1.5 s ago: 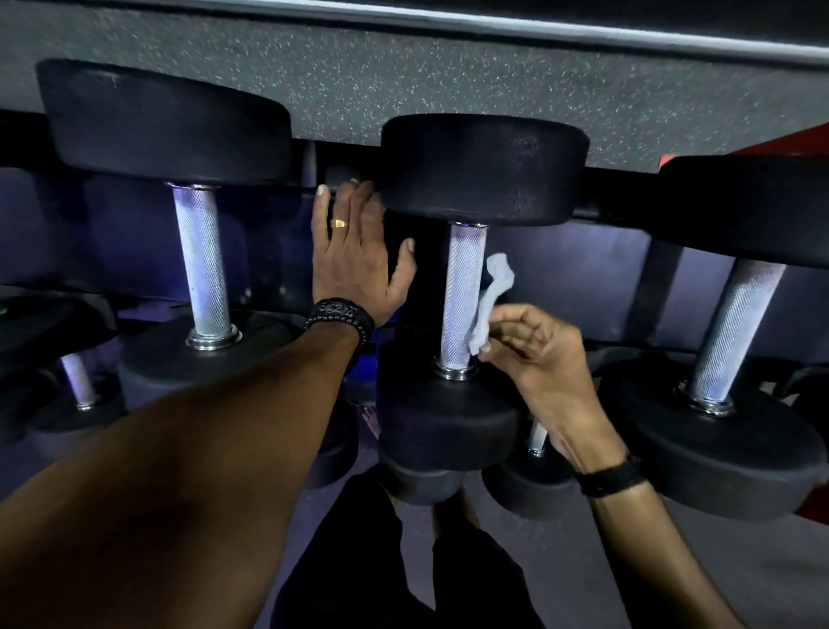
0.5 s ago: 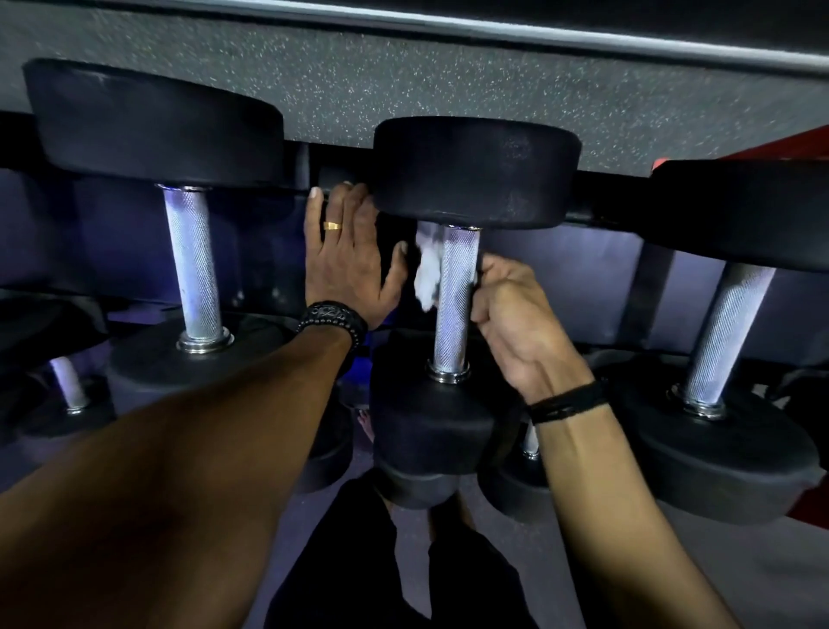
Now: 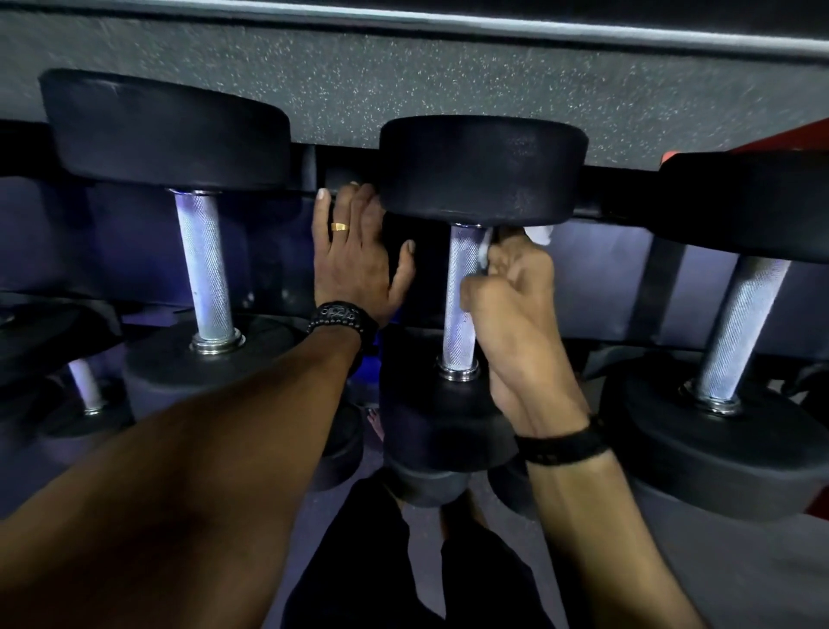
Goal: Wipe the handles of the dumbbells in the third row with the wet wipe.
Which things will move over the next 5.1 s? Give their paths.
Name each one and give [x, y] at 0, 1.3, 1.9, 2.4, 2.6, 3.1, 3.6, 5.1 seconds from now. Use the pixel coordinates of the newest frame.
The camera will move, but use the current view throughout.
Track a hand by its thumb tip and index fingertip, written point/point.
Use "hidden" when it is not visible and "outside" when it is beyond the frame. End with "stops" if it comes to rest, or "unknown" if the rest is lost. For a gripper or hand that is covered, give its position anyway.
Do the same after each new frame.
white wet wipe: [490, 244] [429, 243] [479, 256] [480, 238] [489, 245] [450, 328] [476, 335] [251, 301]
left hand: [402, 239]/[365, 196] [406, 241]/[366, 195] [401, 238]/[363, 196] [400, 239]/[365, 194] [401, 238]/[367, 195] [400, 241]/[364, 199] [410, 247]/[378, 200] [170, 214]/[147, 177]
right hand: [468, 306]/[447, 265] [453, 223]/[481, 253] [465, 251]/[477, 253] [434, 229]/[446, 222] [469, 247]/[474, 264] [447, 322]/[451, 344] [471, 337]/[479, 335] [254, 309]/[249, 309]

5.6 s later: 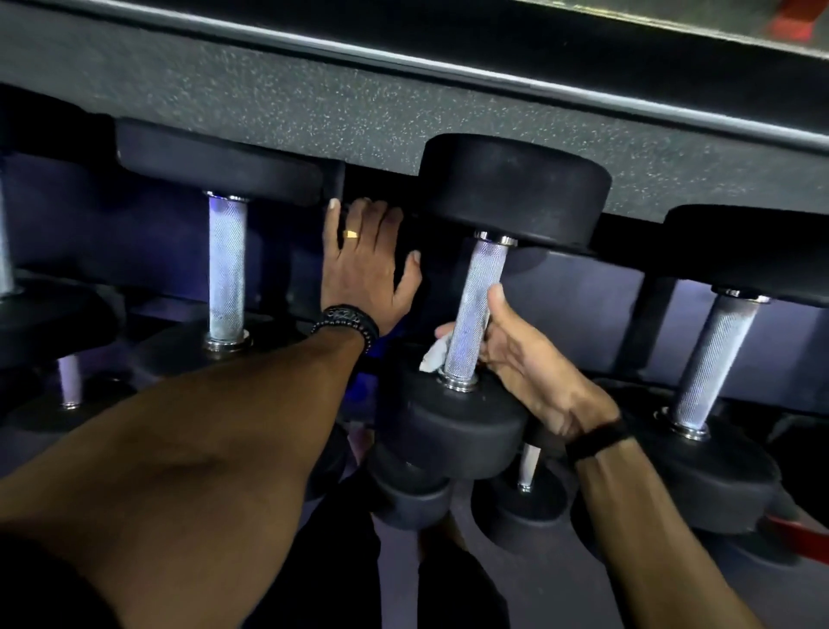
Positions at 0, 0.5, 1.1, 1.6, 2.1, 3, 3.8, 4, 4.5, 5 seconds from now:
white wet wipe: [437, 354] [443, 366] [468, 375] [478, 357] [476, 350] [452, 286] [452, 283] [455, 337] [474, 300] [501, 284]
right hand: [484, 302]/[438, 360] [418, 329]/[422, 340] [467, 387]/[490, 370] [499, 378]/[464, 325] [481, 370]/[468, 329] [490, 339]/[468, 301] [433, 268]/[445, 254] [431, 342]/[455, 314] [488, 305]/[502, 299] [518, 300]/[500, 267]

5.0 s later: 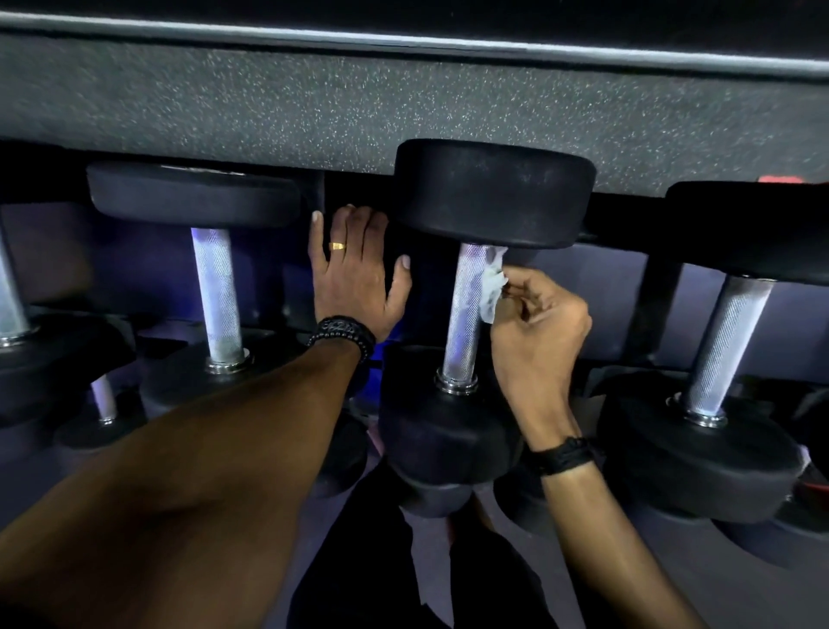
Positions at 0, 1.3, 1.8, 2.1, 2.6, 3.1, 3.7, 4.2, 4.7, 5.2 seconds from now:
white wet wipe: [491, 284] [450, 268] [452, 272] [491, 300] [490, 264] [453, 281] [497, 268] [453, 248] [470, 316] [405, 351]
right hand: [509, 298]/[488, 266] [472, 304]/[441, 267] [434, 289]/[438, 282] [465, 315]/[470, 314] [463, 309]/[476, 280] [417, 249]/[449, 245] [494, 263]/[489, 265] [446, 256]/[450, 246] [466, 322]/[453, 328] [405, 359]/[410, 360]

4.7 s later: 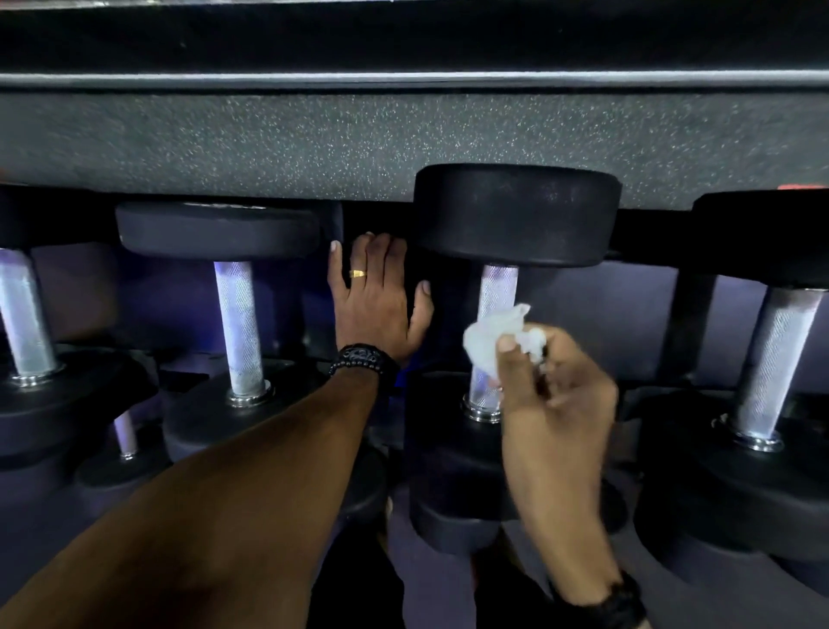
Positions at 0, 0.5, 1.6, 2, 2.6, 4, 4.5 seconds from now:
white wet wipe: [499, 340] [431, 379] [278, 353] [260, 366] [217, 372] [259, 376] [253, 366]
left hand: [416, 282]/[387, 247] [422, 290]/[397, 247] [217, 267]/[191, 238] stops
right hand: [495, 346]/[481, 354] [431, 387]/[436, 388] [288, 353]/[275, 358] [236, 377]/[245, 340] [174, 325]/[214, 341] [219, 345]/[258, 329] [219, 343]/[271, 321]

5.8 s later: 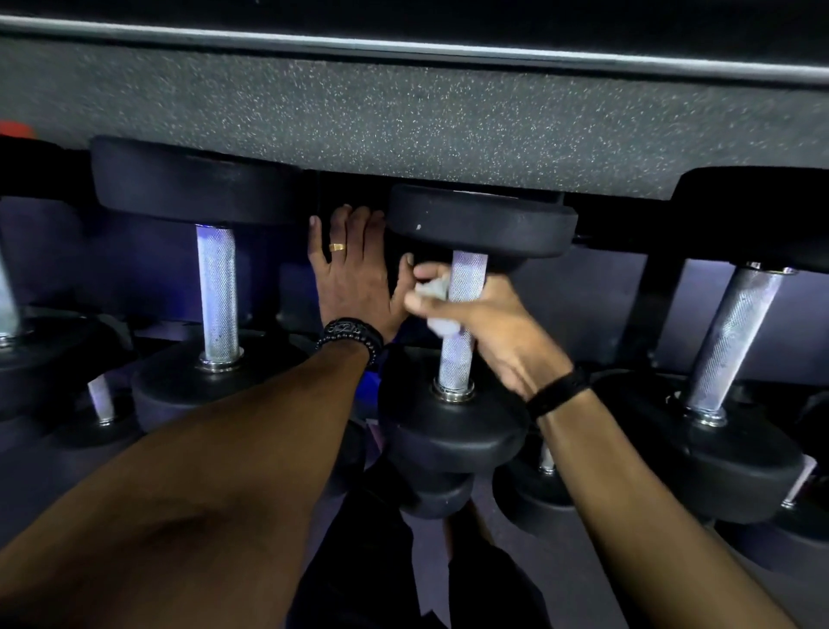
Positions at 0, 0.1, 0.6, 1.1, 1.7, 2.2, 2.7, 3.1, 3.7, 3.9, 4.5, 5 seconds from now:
white wet wipe: [439, 303] [435, 348] [459, 358] [480, 347] [445, 288] [492, 273] [440, 263] [449, 269] [487, 277] [492, 274] [450, 262] [484, 357]
right hand: [410, 323]/[416, 288] [412, 364]/[419, 319] [451, 360]/[492, 357] [479, 364]/[466, 353] [473, 307]/[472, 311] [483, 319]/[483, 298] [451, 287]/[443, 270] [434, 250]/[458, 272] [488, 262]/[455, 264] [482, 279]/[475, 270] [438, 267]/[445, 255] [480, 358]/[484, 346]

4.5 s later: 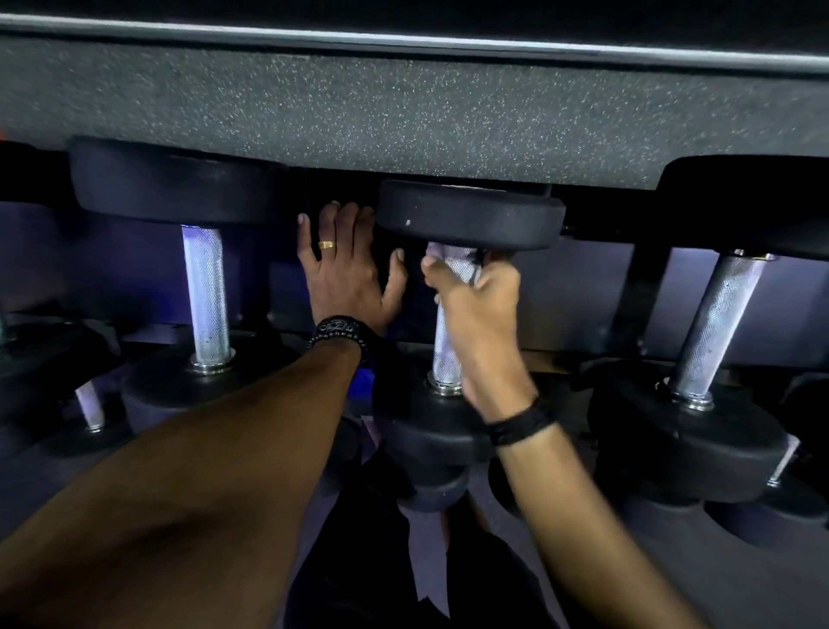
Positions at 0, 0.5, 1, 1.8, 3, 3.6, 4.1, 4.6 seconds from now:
white wet wipe: [440, 257] [477, 350] [489, 346] [485, 346] [252, 318] [187, 340] [181, 338] [163, 335]
left hand: [390, 249]/[355, 218] [391, 247]/[355, 218] [395, 254]/[363, 216] [151, 258]/[130, 217] [183, 243]/[149, 201] stops
right hand: [429, 262]/[435, 249] [473, 352]/[477, 339] [499, 347]/[496, 349] [490, 350]/[494, 338] [242, 335]/[235, 332] [155, 286]/[189, 315] [152, 284]/[179, 310] [141, 284]/[172, 309]

